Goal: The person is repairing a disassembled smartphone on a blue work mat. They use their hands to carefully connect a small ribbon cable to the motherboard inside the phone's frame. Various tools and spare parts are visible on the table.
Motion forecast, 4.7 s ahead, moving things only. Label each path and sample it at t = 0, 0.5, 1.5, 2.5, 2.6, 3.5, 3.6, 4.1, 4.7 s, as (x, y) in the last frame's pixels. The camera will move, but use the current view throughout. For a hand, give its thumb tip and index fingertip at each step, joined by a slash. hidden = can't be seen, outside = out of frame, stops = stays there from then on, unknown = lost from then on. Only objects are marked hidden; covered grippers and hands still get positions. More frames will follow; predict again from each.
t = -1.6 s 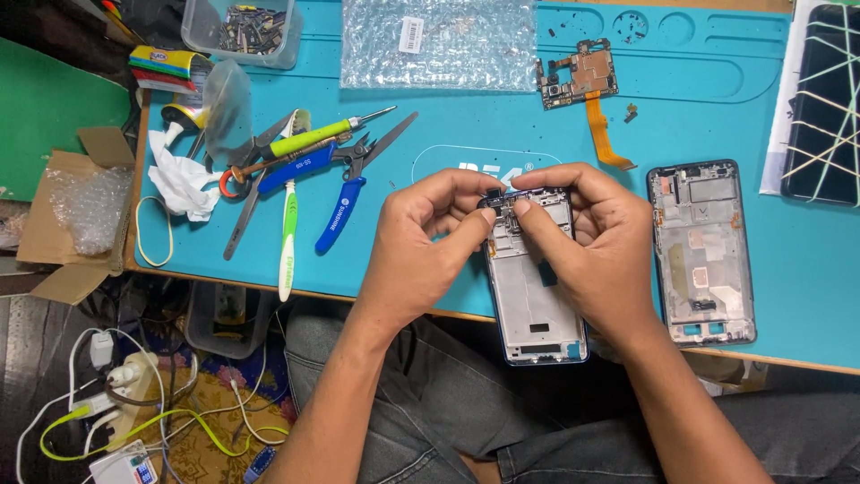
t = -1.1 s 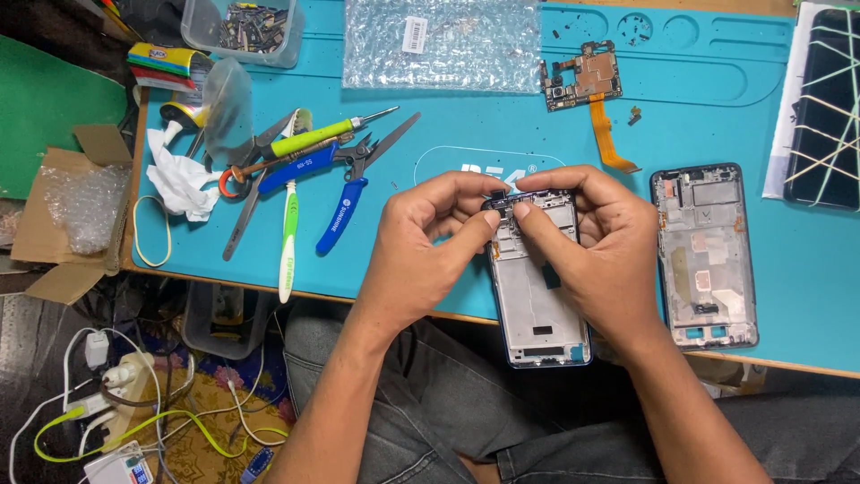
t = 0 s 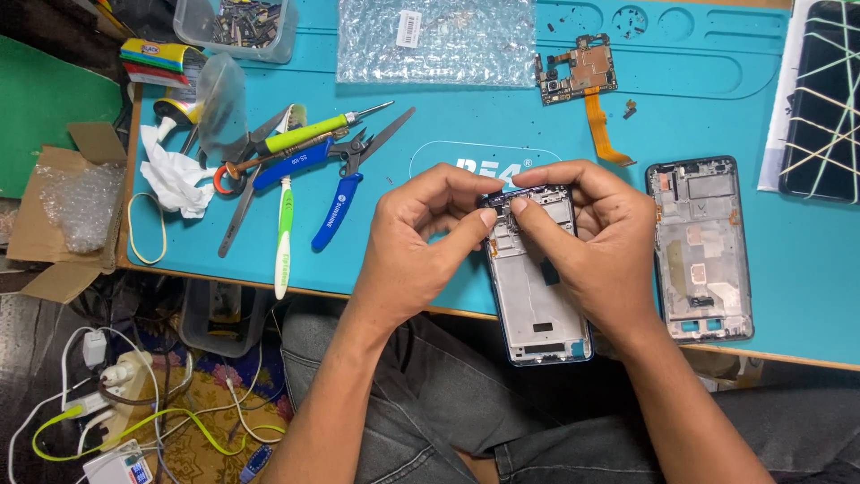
blue-edged smartphone frame with silver interior: (535, 276) (537, 277) (534, 276) (537, 276) (538, 278) (525, 260) stops
left hand: (492, 211)/(502, 184) (494, 213)/(502, 193) (491, 200)/(500, 185) (473, 196)/(498, 182) (477, 200)/(500, 186) (483, 207)/(489, 178) (483, 205)/(487, 178) (485, 201)/(483, 183) (485, 205)/(482, 163)
right hand: (517, 196)/(522, 169) (524, 193)/(523, 171) (538, 196)/(521, 181) (542, 192)/(522, 181) (541, 194)/(523, 182) (515, 211)/(519, 156) (513, 211)/(517, 156) (515, 200)/(516, 177) (512, 202)/(515, 184)

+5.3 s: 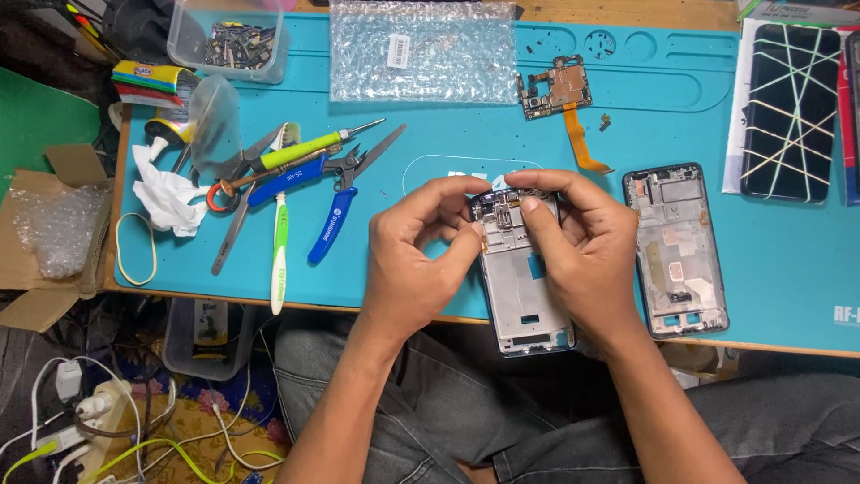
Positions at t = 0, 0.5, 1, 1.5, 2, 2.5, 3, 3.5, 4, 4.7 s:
blue-edged smartphone frame with silver interior: (523, 273) (522, 274) (518, 276) (520, 277) (521, 277) (526, 283) (524, 283) (527, 293) stops
left hand: (475, 223)/(490, 192) (474, 223)/(492, 191) (477, 220)/(476, 196) (478, 222)/(479, 197) (474, 221)/(486, 192) (478, 224)/(493, 201) (479, 223)/(490, 195) (482, 210)/(478, 225) (478, 204)/(478, 219) (471, 209)/(487, 202)
right hand: (527, 200)/(510, 182) (534, 195)/(513, 184) (512, 207)/(511, 197) (514, 207)/(509, 203) (523, 203)/(521, 175) (526, 204)/(521, 182) (524, 207)/(520, 191) (515, 218)/(505, 204) (516, 217)/(503, 205) (526, 213)/(503, 218)

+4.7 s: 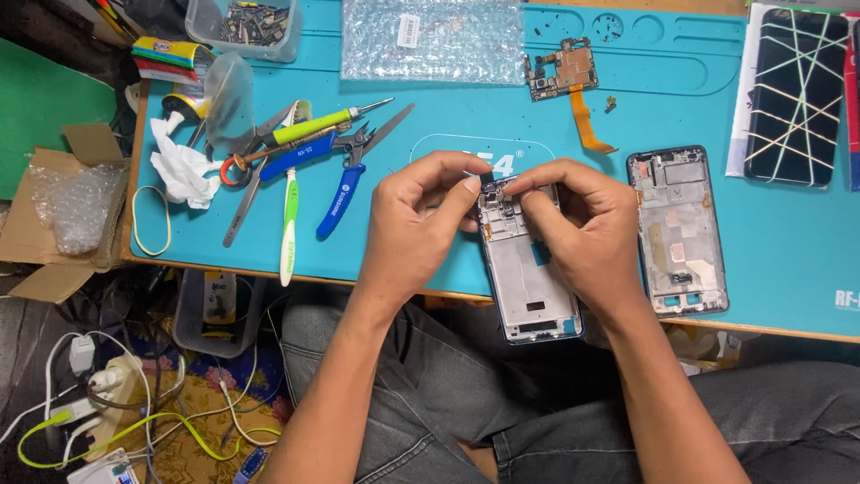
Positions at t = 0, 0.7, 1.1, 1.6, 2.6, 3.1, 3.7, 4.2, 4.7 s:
left hand: (476, 181)/(492, 175) (470, 181)/(494, 169) (469, 183)/(494, 172) (483, 196)/(495, 173) (493, 199)/(490, 171) stops
right hand: (530, 187)/(507, 191) (532, 181)/(519, 168) (532, 181)/(520, 167) (531, 181)/(523, 167) (521, 184)/(515, 163) (525, 184)/(518, 162) stops

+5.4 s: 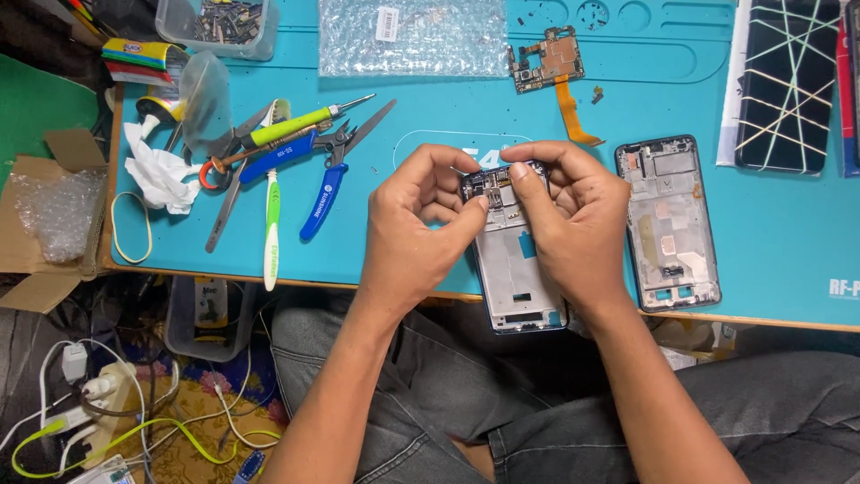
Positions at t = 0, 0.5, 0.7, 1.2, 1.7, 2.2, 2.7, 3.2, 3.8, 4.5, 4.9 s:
blue-edged smartphone frame with silver interior: (515, 250) (514, 251) (513, 251) (518, 248) (520, 244) (498, 244) (486, 257) (485, 271) (497, 264) stops
left hand: (483, 198)/(477, 175) (478, 196)/(478, 173) (474, 196)/(479, 169) (470, 192)/(475, 162) (472, 190)/(474, 166) (451, 194)/(462, 161) (443, 203)/(450, 160) (445, 214)/(449, 175) (462, 210)/(464, 173) stops
right hand: (516, 163)/(502, 159) (513, 162)/(502, 156) (513, 159)/(501, 150) (517, 167)/(500, 154) (520, 167)/(505, 154) (513, 164)/(496, 149) (497, 186)/(494, 152) (473, 211)/(490, 151) (489, 213)/(501, 154) (514, 178)/(501, 158) (505, 176)/(493, 158)

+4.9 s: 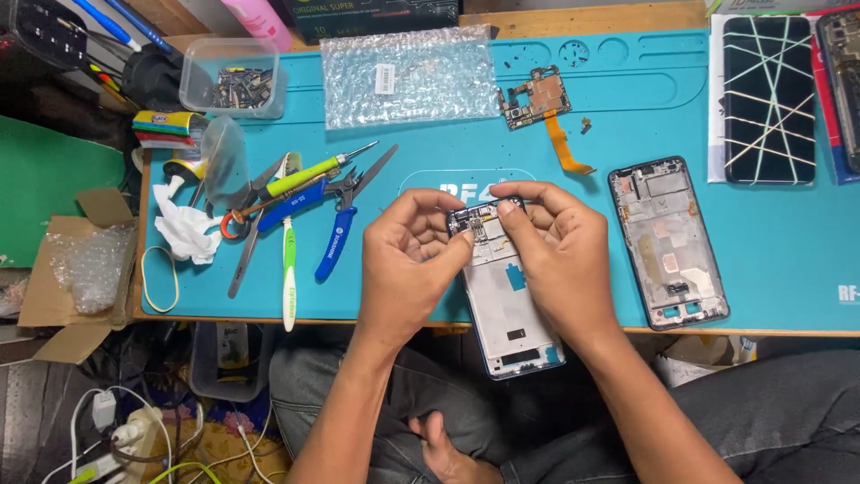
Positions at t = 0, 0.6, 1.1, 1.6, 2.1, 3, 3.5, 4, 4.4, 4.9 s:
blue-edged smartphone frame with silver interior: (505, 288) (509, 298) (527, 301) (522, 296) (516, 298) (517, 296) (516, 295) (526, 294) stops
left hand: (463, 238)/(461, 209) (472, 234)/(463, 209) (494, 244)/(487, 218) (495, 249)/(486, 218) (491, 249)/(484, 217) (492, 249)/(481, 218) (491, 246)/(480, 217) (498, 247)/(486, 216) (499, 245)/(488, 215) (492, 240)/(486, 210)
right hand: (504, 209)/(491, 194) (511, 223)/(490, 195) (532, 229)/(513, 201) (532, 233)/(515, 210) (527, 234)/(510, 210) (526, 231)/(512, 199) (524, 229)/(511, 195) (527, 225)/(516, 192) (529, 223)/(513, 191) (526, 224)/(507, 190)

